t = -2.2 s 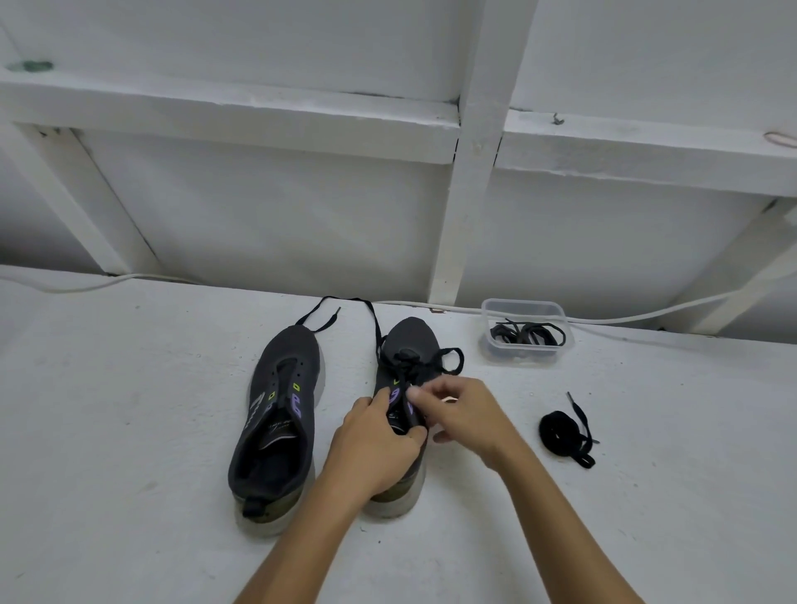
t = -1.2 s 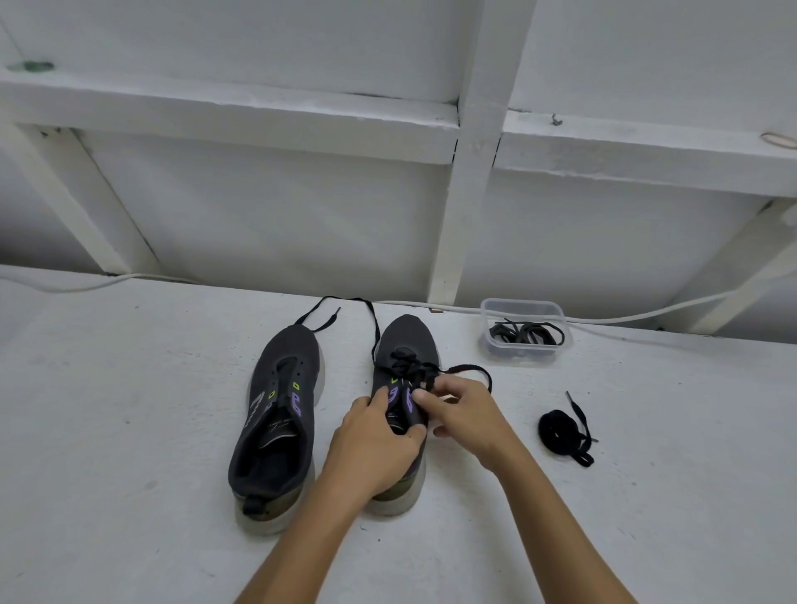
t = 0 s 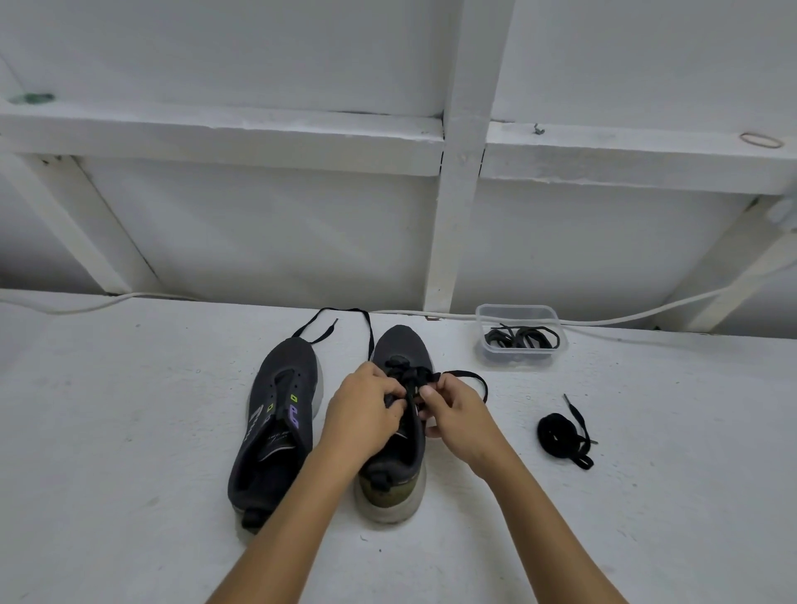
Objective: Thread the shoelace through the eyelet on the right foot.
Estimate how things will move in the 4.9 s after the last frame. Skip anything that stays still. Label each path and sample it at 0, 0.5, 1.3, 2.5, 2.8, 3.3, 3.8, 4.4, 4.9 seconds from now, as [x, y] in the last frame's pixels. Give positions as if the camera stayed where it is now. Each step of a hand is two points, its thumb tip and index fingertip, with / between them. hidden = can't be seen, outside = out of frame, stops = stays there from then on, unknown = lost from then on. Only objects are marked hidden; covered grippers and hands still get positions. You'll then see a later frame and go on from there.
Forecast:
black shoelace: [408, 372] [408, 373] [407, 373] [392, 379] [394, 379] [390, 375] [387, 372] stops
left hand: [403, 393]/[405, 387] [401, 387]/[404, 389] [400, 392]/[402, 392] [387, 403]/[388, 398] [388, 394]/[391, 393] [374, 379]/[384, 374] [374, 373]/[376, 378] [357, 370]/[357, 369] [367, 369]/[369, 373]
right hand: [423, 388]/[421, 399] [416, 397]/[419, 412] [417, 397]/[414, 405] [422, 406]/[414, 409] [381, 444]/[406, 414] [386, 437]/[409, 411] [387, 434]/[405, 412] [391, 428]/[407, 412] [392, 425]/[410, 411]

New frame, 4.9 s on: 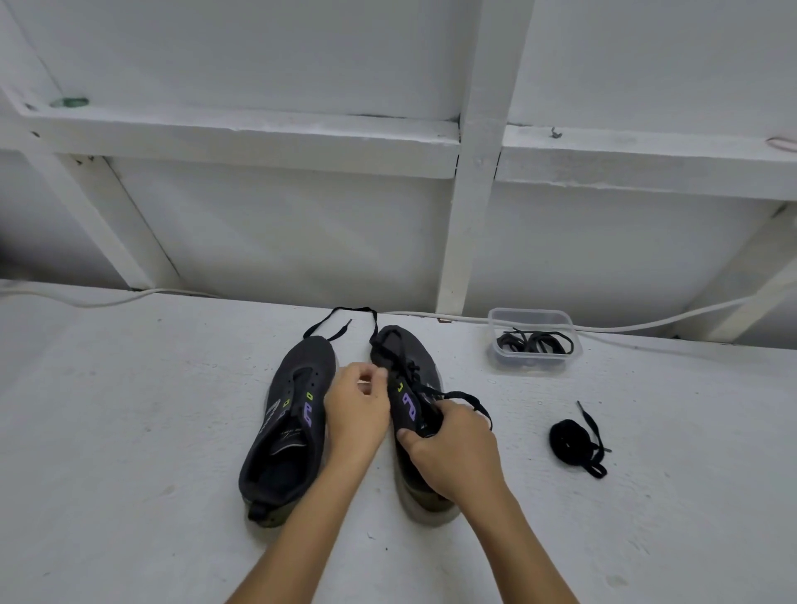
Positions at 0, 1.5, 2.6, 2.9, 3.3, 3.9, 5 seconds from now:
left hand: [378, 368]/[380, 373] [401, 375]/[393, 381] [386, 364]/[389, 374] [385, 350]/[384, 355] [410, 376]/[405, 385] [395, 375]/[394, 386] [403, 381]/[402, 392]
right hand: [402, 424]/[420, 411] [401, 422]/[418, 410] [404, 418]/[425, 404] [407, 417]/[427, 409] [407, 417]/[428, 406] [418, 392]/[412, 379] [417, 386]/[416, 394]

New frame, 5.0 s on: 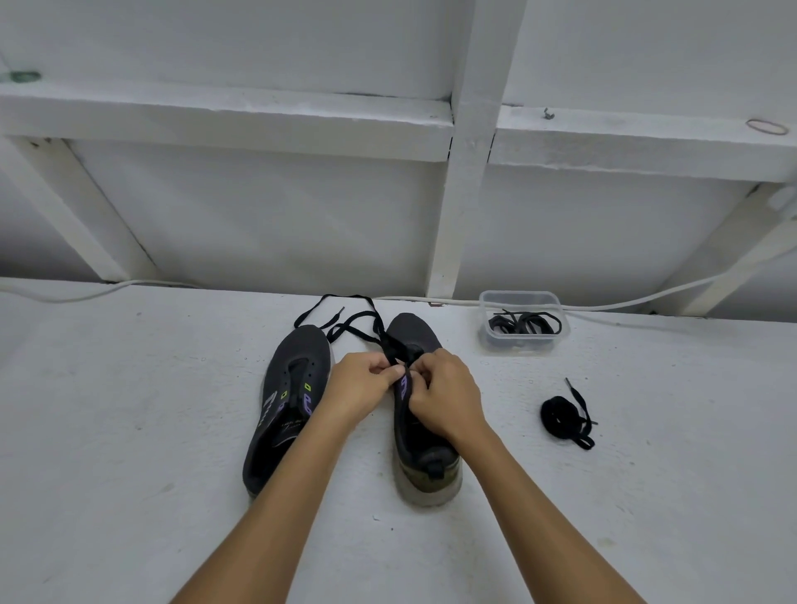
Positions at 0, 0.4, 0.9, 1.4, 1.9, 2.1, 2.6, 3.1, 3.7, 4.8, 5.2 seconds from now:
black shoelace: [391, 346] [393, 346] [393, 349] [396, 350] [400, 349] [402, 351] [404, 348] [401, 350] [401, 351] [401, 347] [410, 351]
left hand: [400, 367]/[400, 378] [403, 366]/[402, 378] [402, 367]/[403, 375] [399, 366]/[404, 371] [374, 350]/[372, 347] [396, 358]/[364, 341] [393, 368]/[398, 398] [434, 404]/[422, 385] [439, 413]/[417, 380] [440, 415]/[411, 379] [439, 414]/[409, 376]
right hand: [414, 372]/[414, 379] [414, 375]/[418, 382] [415, 370]/[417, 380] [412, 372]/[404, 377] [436, 375]/[431, 377] [434, 377]/[430, 378] [423, 372]/[421, 372] [429, 362]/[426, 363] [419, 368]/[426, 369] [424, 362]/[427, 378] [455, 339]/[453, 352]

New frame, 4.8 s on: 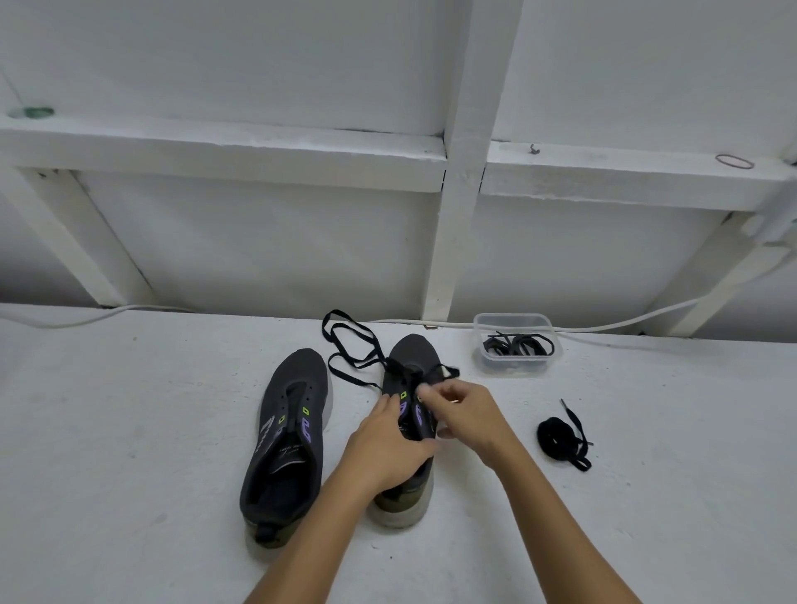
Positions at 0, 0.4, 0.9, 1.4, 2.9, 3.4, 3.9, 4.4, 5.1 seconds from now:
black shoelace: [398, 370] [407, 374] [409, 373] stops
left hand: [438, 437]/[409, 401] [437, 436]/[406, 399] [436, 436]/[403, 395] [437, 436]/[403, 397] [437, 437]/[405, 397] [414, 390]/[404, 385] [416, 395]/[421, 392] [415, 391]/[420, 397] [411, 390]/[415, 400]
right hand: [421, 384]/[424, 400] [451, 361]/[450, 374] [434, 368]/[436, 385] [421, 382]/[423, 394] [416, 389]/[418, 392] [442, 385]/[436, 390] [442, 396]/[426, 393] [431, 399]/[422, 398] [426, 396]/[420, 396]

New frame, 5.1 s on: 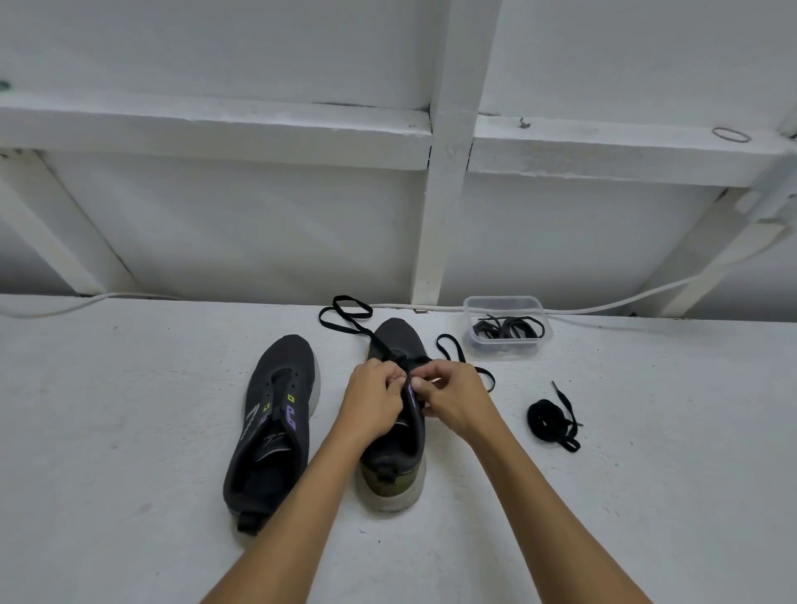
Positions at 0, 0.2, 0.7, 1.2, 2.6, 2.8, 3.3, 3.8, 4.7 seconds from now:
right hand: [413, 381]/[408, 381] [416, 380]/[410, 383] [417, 380]/[409, 382] [415, 382]/[404, 384] [413, 381]/[407, 377] [409, 377]/[404, 377] [412, 383]/[409, 384] [418, 371]/[421, 381] [428, 381]/[422, 398]

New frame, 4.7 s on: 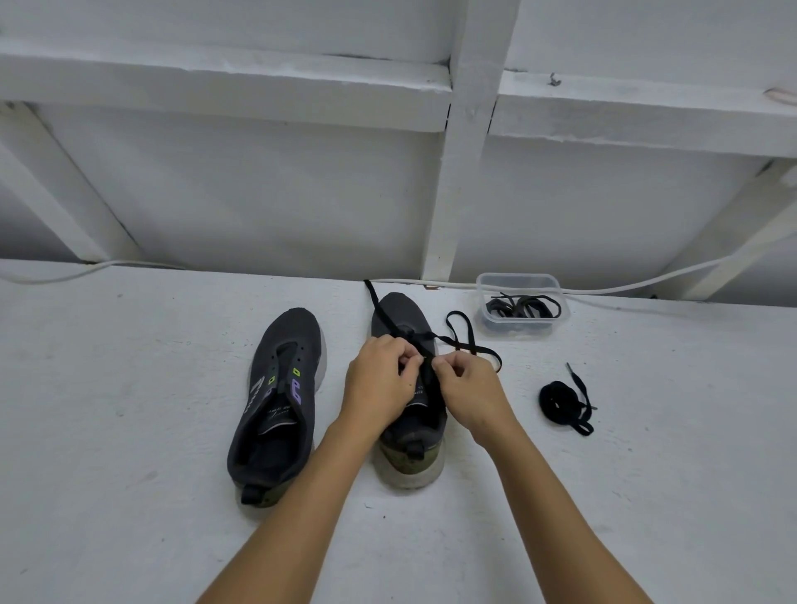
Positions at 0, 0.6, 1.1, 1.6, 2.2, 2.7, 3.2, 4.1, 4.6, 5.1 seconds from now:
dark gray sneaker: [408, 391] [407, 392] [407, 392] [408, 393] [407, 393] [407, 393] [425, 398] stops
left hand: [416, 351]/[414, 356] [412, 354]/[410, 363] [409, 353]/[415, 356] [423, 346]/[423, 355] [388, 349]/[387, 341] [390, 328]/[386, 336] [395, 332]/[396, 338] [394, 326]/[384, 332] [405, 347]/[393, 348] [402, 345]/[396, 350]
right hand: [437, 359]/[431, 376] [435, 363]/[429, 375] [449, 345]/[432, 374] [446, 352]/[437, 355] [418, 368]/[420, 360] [383, 393]/[399, 375] [414, 400]/[414, 376] [405, 395]/[417, 377] [404, 392]/[424, 384] [407, 390]/[428, 385]

